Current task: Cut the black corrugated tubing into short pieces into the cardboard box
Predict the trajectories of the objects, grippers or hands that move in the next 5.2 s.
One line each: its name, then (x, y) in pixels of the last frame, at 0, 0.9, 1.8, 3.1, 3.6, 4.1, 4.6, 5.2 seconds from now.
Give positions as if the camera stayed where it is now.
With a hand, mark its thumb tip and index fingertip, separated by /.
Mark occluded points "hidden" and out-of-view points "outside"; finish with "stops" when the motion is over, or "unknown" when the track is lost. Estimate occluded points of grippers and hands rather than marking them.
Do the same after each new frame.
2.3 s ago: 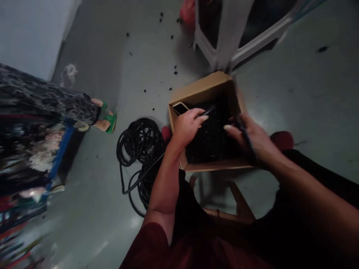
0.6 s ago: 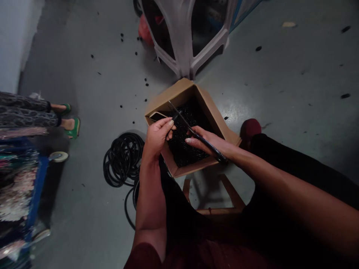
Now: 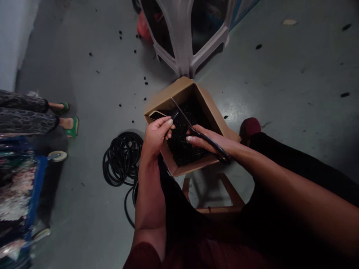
large black scissors: (195, 131) (195, 132) (193, 133) (193, 132) (193, 133) (193, 135) (200, 125) (204, 117)
black corrugated tubing: (174, 117) (177, 122) (176, 124) (174, 126) (174, 126) (174, 128) (177, 123) (191, 134)
left hand: (174, 120)/(175, 119) (179, 125)/(181, 124) (177, 122)/(177, 135) (178, 128)/(178, 127) (178, 129)/(178, 128) (178, 130)/(178, 131) (179, 128)/(181, 121) (193, 139)/(195, 132)
right hand: (186, 140)/(187, 136) (188, 141)/(191, 137) (190, 140)/(193, 139) (191, 140)/(196, 139) (191, 140)/(197, 139) (191, 142)/(196, 142) (192, 130)/(196, 133) (196, 131)/(198, 123)

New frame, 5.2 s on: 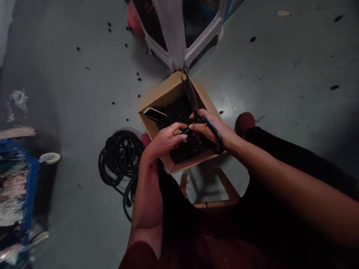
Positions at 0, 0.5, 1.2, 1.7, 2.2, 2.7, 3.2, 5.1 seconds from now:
large black scissors: (197, 112) (207, 109) (188, 130) (189, 128) (189, 131) (188, 131) (188, 130) hidden
black corrugated tubing: (185, 131) (177, 120) (166, 115) (167, 118) (169, 118) (170, 122) (169, 121) (166, 124)
left hand: (187, 136)/(189, 129) (177, 125)/(179, 123) (167, 119)/(170, 116) (169, 121)/(172, 117) (170, 122)/(174, 119) (172, 124)/(176, 125) (171, 123)/(174, 120) (170, 126)/(171, 125)
right hand: (190, 127)/(191, 119) (195, 120)/(197, 113) (182, 140)/(183, 132) (184, 139)/(187, 129) (182, 141)/(184, 135) (183, 141)/(186, 133) (187, 137)/(187, 134) unknown

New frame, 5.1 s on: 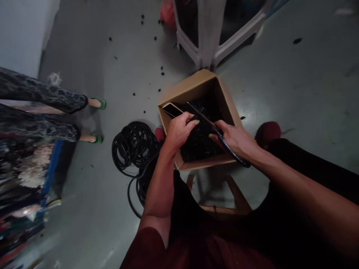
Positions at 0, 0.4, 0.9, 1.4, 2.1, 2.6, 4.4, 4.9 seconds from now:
large black scissors: hidden (217, 128) (217, 126) (216, 129) (215, 132) (217, 129) (249, 100) (237, 110)
black corrugated tubing: (192, 119) (198, 115) (197, 117) (197, 119) (197, 120) (201, 117) (215, 126) (202, 108)
left hand: (196, 121)/(197, 121) (200, 116)/(201, 123) (200, 119)/(201, 120) (200, 120)/(202, 116) (199, 123)/(201, 125) (203, 121)/(203, 127) (216, 130)/(214, 128) (199, 116)/(201, 114)

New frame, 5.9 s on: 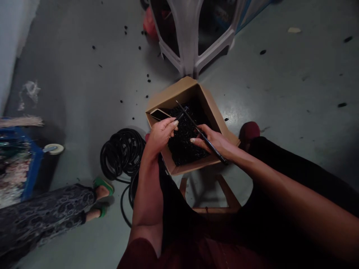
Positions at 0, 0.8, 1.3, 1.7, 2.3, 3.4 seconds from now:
black corrugated tubing: (178, 118) (180, 124) (180, 123) (180, 124) stops
left hand: (177, 121)/(181, 123) (180, 127)/(182, 132) (181, 127)/(183, 129) (181, 126)/(182, 131) (182, 128)/(183, 127) (182, 129)/(183, 130)
right hand: (191, 140)/(194, 133) (191, 144)/(193, 136) (193, 140)/(194, 137) (194, 141)/(196, 139) (195, 141)/(197, 135) (197, 140)/(200, 139)

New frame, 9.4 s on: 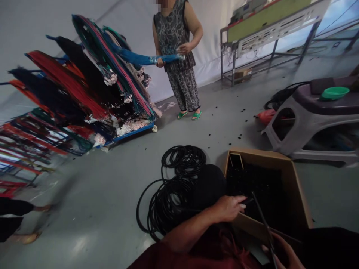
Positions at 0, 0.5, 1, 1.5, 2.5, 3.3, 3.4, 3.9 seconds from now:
large black scissors: hidden (279, 242) (287, 260) (285, 245) (295, 261) (290, 249) (290, 248) (284, 247)
black corrugated tubing: (247, 201) (246, 199) (254, 206) (258, 206) (267, 219) (266, 220) stops
left hand: (246, 208)/(247, 199) (248, 208)/(248, 199) (254, 213)/(255, 204) (259, 210)/(258, 204) (265, 222)/(268, 223) (267, 223)/(271, 225) (268, 223)/(272, 225) (265, 222)/(265, 218)

